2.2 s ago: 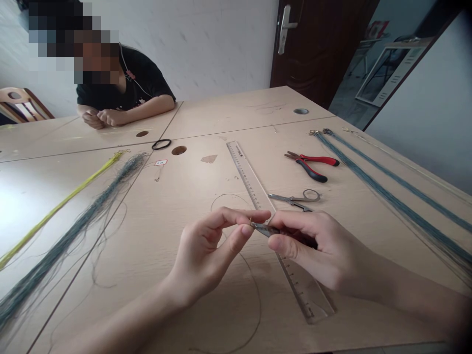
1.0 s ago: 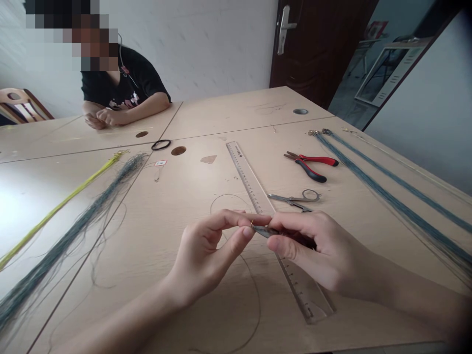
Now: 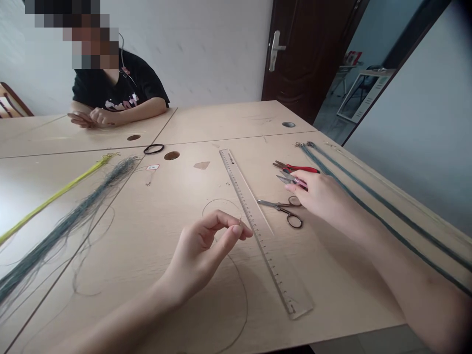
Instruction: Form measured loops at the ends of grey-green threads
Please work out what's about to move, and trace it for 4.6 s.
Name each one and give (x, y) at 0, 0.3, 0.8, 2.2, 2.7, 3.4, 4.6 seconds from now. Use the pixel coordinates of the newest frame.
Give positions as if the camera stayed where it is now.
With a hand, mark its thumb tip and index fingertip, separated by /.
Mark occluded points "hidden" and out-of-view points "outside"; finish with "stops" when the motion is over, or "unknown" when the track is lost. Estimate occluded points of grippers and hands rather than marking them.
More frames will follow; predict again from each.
left hand: (239, 226)/(243, 236) (240, 223)/(242, 237) (241, 223)/(243, 236) (247, 234)/(249, 244) (246, 241)/(250, 248) (248, 233)/(249, 249) (251, 242)/(254, 254)
right hand: (289, 186)/(291, 191) (294, 184)/(283, 180) (281, 182)/(279, 176) (251, 231)/(250, 238) (255, 238)/(257, 243) (254, 234)/(251, 237) (258, 239)/(258, 243)

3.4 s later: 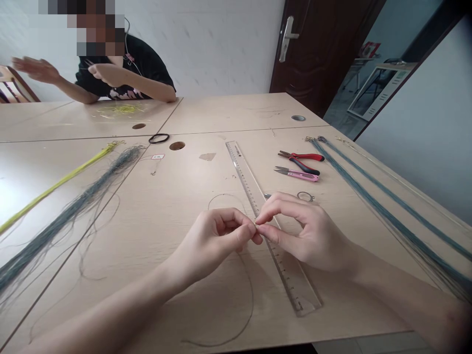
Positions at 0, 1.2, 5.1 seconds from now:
left hand: (256, 226)/(257, 243) (259, 236)/(262, 248) (232, 200)/(236, 211)

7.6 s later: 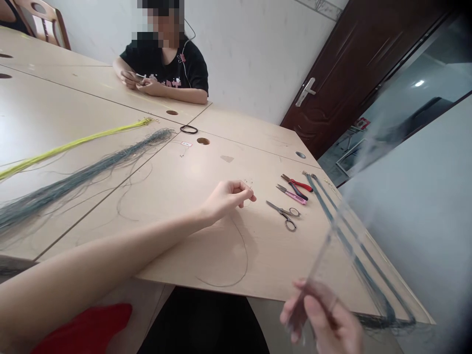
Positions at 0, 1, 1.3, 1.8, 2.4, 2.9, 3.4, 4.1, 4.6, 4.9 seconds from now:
clear plastic ruler: (341, 211) (327, 201) (325, 200) (323, 199) (321, 198) (321, 197) (322, 197) (262, 199) (263, 194) (263, 194)
grey-green thread: (246, 248) (254, 232) (255, 233) (253, 237) (253, 236) (253, 236) (253, 236) (251, 235) (249, 237) (248, 240)
left hand: (251, 193)/(253, 201) (265, 199)/(263, 206) (266, 203)/(266, 211) (266, 213)/(267, 219) (265, 215)/(268, 222) (266, 215)/(269, 222) (265, 215)/(268, 222) (262, 203)/(259, 211) (260, 212)/(260, 218) (255, 219)/(257, 224)
right hand: (305, 294)/(292, 284) (295, 208)/(301, 200) (295, 208)/(299, 200) (293, 211)/(298, 205) (292, 212)/(298, 205) (292, 212)/(297, 204) (294, 212)/(296, 206) (268, 222)/(277, 240) (271, 202)/(275, 216) (264, 215)/(266, 219)

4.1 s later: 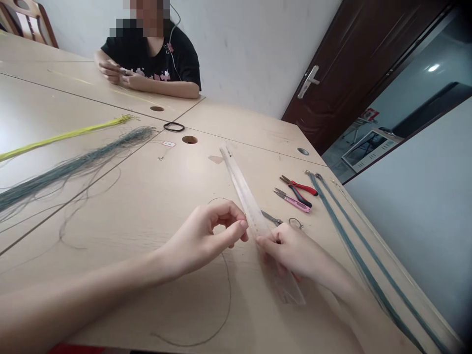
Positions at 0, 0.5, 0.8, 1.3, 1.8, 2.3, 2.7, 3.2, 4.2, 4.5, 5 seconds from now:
grey-green thread: (229, 275) (228, 276) (229, 276) (230, 277) (231, 277) (230, 279) (231, 279) (231, 281) (229, 295) stops
left hand: (247, 224)/(244, 236) (246, 235)/(246, 245) (242, 242)/(244, 248) (243, 244)/(244, 250) (260, 237)/(258, 242) (253, 241)/(248, 249) (256, 244)/(251, 249) (258, 248)/(255, 260) (254, 262)/(250, 270) (254, 266)/(250, 272) (250, 262)/(249, 270)
right hand: (260, 241)/(272, 266) (260, 220)/(267, 237) (252, 238)/(255, 243) (258, 227)/(259, 237) (260, 230)/(260, 236) (265, 233)/(263, 255) (259, 241)/(262, 250) (264, 251)/(263, 251) (265, 247)/(265, 271) (265, 248)/(270, 274) (265, 254)/(262, 255)

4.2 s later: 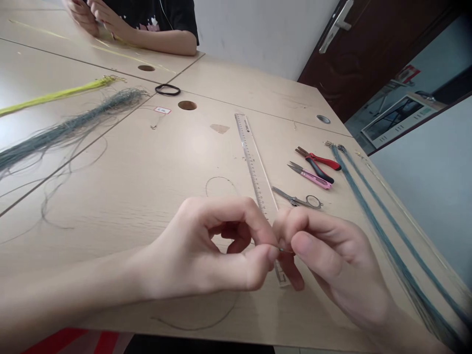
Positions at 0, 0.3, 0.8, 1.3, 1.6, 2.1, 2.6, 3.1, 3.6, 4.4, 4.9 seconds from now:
left hand: (270, 251)/(267, 263) (270, 255)/(266, 265) (264, 250)/(265, 263) (268, 255)/(267, 269) (268, 254)/(270, 264) (271, 257)/(270, 267) (271, 255)/(273, 266) (272, 260)/(271, 271) (272, 257)/(273, 271) (274, 262)/(270, 272) (271, 258)/(267, 268)
right hand: (287, 233)/(285, 263) (288, 236)/(293, 267) (286, 241)/(285, 245) (286, 246)/(285, 251) (282, 250)/(284, 256) (281, 252)/(286, 258) (287, 252)/(290, 254) (294, 234)/(295, 267) (292, 237)/(294, 271) (294, 243)/(299, 272) (294, 243)/(297, 272)

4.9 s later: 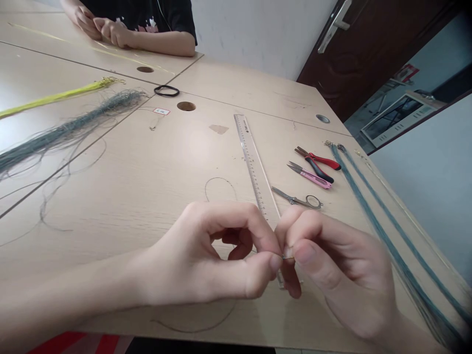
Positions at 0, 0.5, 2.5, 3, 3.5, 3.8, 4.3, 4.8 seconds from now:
grey-green thread: (69, 175) (69, 175) hidden hidden hidden hidden hidden (68, 150)
right hand: (293, 244)/(297, 273) (289, 251)/(296, 278) (356, 118)/(354, 114) (313, 136)/(313, 135) (245, 167)/(246, 164) stops

